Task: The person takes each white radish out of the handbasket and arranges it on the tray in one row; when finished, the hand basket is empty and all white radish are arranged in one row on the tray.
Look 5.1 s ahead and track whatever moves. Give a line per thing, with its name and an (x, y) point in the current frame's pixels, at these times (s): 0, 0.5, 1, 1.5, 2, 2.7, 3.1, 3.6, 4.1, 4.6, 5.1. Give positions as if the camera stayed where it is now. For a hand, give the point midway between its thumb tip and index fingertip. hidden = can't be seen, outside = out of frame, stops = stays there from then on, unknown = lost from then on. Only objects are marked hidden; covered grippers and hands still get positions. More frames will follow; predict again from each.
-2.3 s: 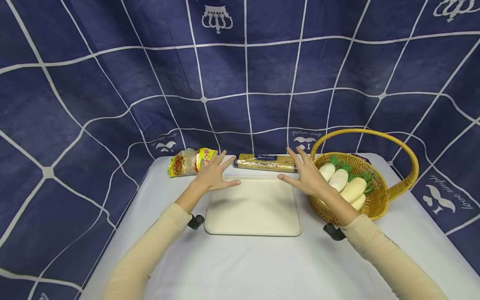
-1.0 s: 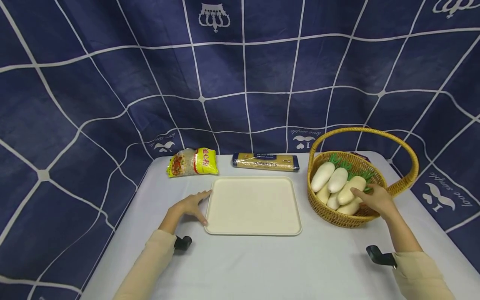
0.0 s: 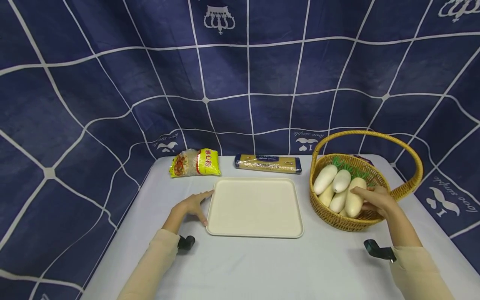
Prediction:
cream-white radish with green leaves: (355, 197) (350, 197) (333, 208) (312, 207) (290, 200) (285, 204) stops
right hand: (356, 195) (356, 188) (337, 198) (312, 197) (290, 190) (284, 196) (286, 196) (287, 196) (288, 194) (314, 180) (348, 169)

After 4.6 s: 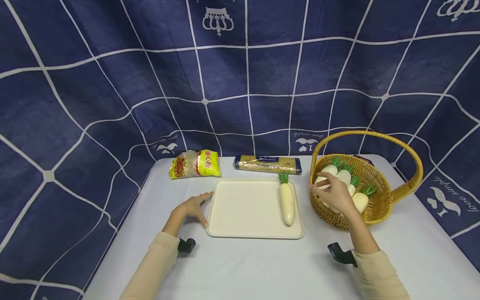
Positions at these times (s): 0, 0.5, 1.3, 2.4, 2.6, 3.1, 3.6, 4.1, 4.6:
white radish with green leaves: (343, 178) (343, 178) (340, 183) (341, 184) (341, 184) (343, 184) (351, 181) (350, 181) (344, 188)
right hand: (314, 181) (348, 169) (347, 173) (341, 180) (342, 179) (342, 178) (350, 177) (350, 175) (345, 179)

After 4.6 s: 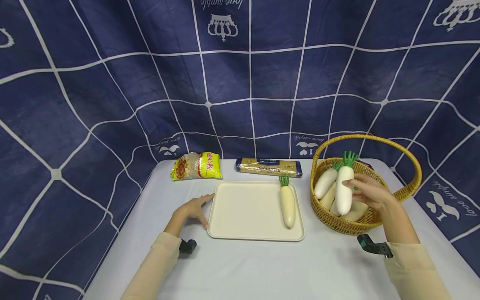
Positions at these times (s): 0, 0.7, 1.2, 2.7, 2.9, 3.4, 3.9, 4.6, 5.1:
white radish with green leaves: (344, 190) (327, 201) (305, 204) (276, 201) (274, 201) (273, 203) stops
right hand: (345, 182) (328, 190) (304, 191) (272, 194) (271, 194) (271, 194) (269, 199) (271, 196) (272, 195)

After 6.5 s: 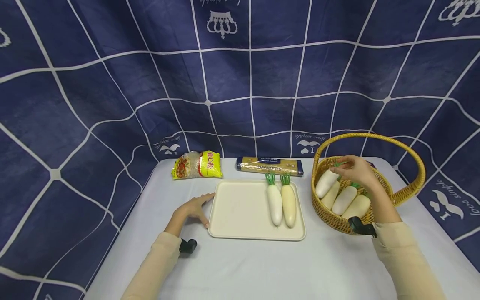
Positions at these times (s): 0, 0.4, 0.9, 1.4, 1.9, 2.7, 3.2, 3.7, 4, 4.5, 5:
white radish with green leaves: (327, 182) (327, 182) (326, 183) (326, 183) (325, 183) (332, 181) (333, 184) (332, 190) (330, 195) (321, 203) (305, 207)
right hand: (334, 166) (338, 164) (333, 171) (327, 172) (326, 172) (334, 169) (334, 171) (334, 177) (330, 181) (320, 188) (303, 192)

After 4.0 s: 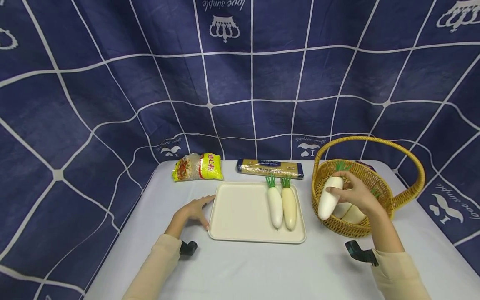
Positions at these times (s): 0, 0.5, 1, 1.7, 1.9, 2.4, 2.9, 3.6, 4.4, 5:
white radish with green leaves: (330, 197) (321, 206) (306, 209) (282, 207) (275, 206) (266, 206) (260, 211) (260, 214) (263, 214) (265, 214)
right hand: (331, 183) (321, 190) (304, 194) (277, 194) (270, 194) (259, 193) (251, 198) (251, 204) (254, 202) (256, 204)

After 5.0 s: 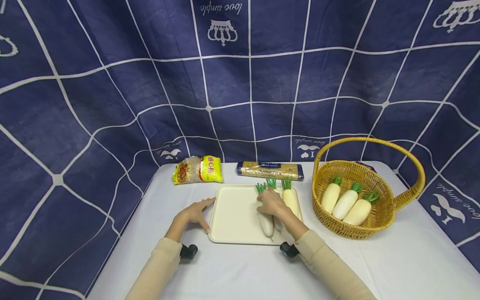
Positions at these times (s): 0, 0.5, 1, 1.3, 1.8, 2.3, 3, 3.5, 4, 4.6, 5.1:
right hand: (256, 206) (257, 206) (256, 208) (264, 203) (303, 191) (344, 184) (365, 194) (368, 203) (362, 211) (360, 210) (363, 205)

